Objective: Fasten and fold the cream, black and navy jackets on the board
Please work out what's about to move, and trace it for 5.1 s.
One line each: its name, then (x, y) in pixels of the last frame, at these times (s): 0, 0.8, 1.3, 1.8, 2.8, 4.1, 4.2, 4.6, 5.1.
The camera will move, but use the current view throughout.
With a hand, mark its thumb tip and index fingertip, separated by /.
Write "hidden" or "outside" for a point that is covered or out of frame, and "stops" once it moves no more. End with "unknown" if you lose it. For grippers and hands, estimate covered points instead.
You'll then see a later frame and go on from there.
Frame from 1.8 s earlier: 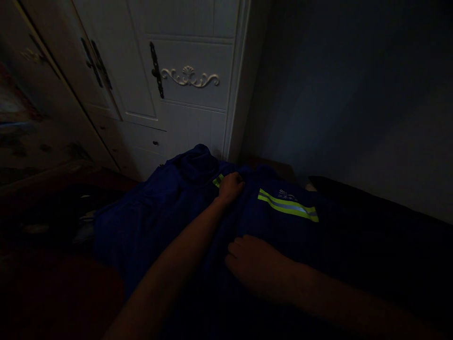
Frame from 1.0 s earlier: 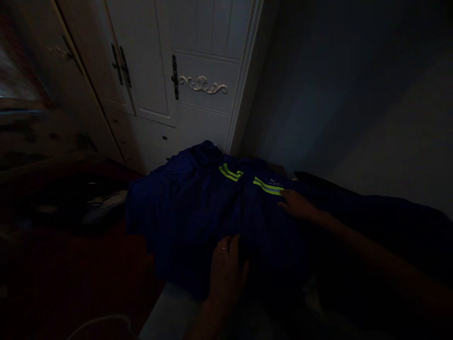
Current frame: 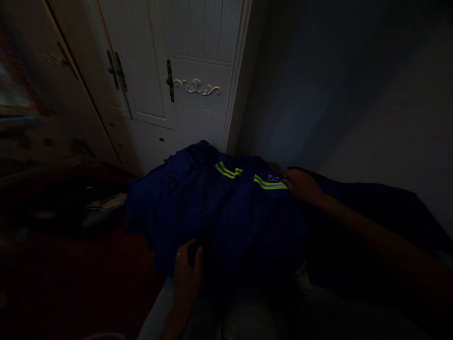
navy jacket with reflective stripes: (237, 215) (241, 217) (243, 216) (244, 209) (242, 211) (243, 209) (243, 209) (242, 207) (244, 212)
left hand: (200, 245)/(195, 240) (254, 198)/(248, 186) unknown
right hand: (284, 180)/(284, 177) (389, 217)/(369, 206) (412, 125)/(417, 121) (334, 164)/(329, 163) (259, 167)/(259, 161) (248, 168)/(248, 170) (249, 173)/(246, 173) (264, 164)/(260, 156) (260, 179)/(260, 172)

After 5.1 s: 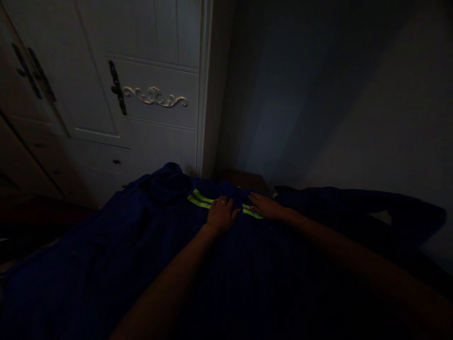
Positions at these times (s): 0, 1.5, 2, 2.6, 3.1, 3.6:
navy jacket with reflective stripes: (232, 263) (236, 284) (234, 279) (233, 273) (232, 288) (223, 295)
left hand: (239, 210)/(233, 201) (265, 246)/(258, 231) unknown
right hand: (248, 209)/(247, 197) (394, 121)/(397, 103) (304, 260)/(292, 214) (321, 219)/(318, 213) (310, 235)/(296, 216) (239, 279)/(234, 259)

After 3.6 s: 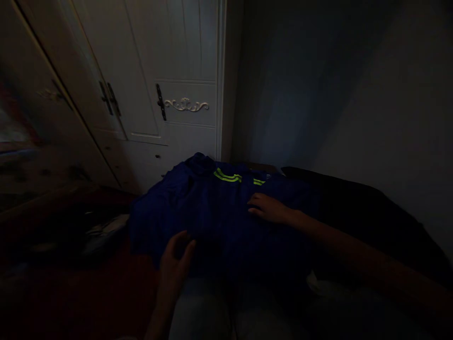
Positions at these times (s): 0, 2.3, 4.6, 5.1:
navy jacket with reflective stripes: (239, 222) (243, 213) (250, 224) (246, 223)
left hand: (195, 241)/(187, 234) (211, 205)/(216, 202) (209, 181)/(204, 182) (218, 163)/(214, 166)
right hand: (248, 211)/(246, 206) (237, 170)/(232, 177) unknown

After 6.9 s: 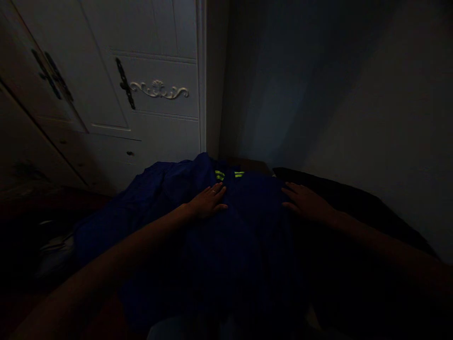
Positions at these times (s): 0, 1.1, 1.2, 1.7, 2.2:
navy jacket with reflective stripes: (234, 229) (228, 240) (228, 240) (227, 242) (223, 253)
left hand: (227, 207)/(226, 188) (152, 294)/(144, 282) (154, 300)/(137, 290) (149, 303)/(131, 300) (115, 323)/(119, 306)
right hand: (284, 203)/(281, 190) outside/(278, 333) outside (305, 323)/(297, 314) outside/(307, 335)

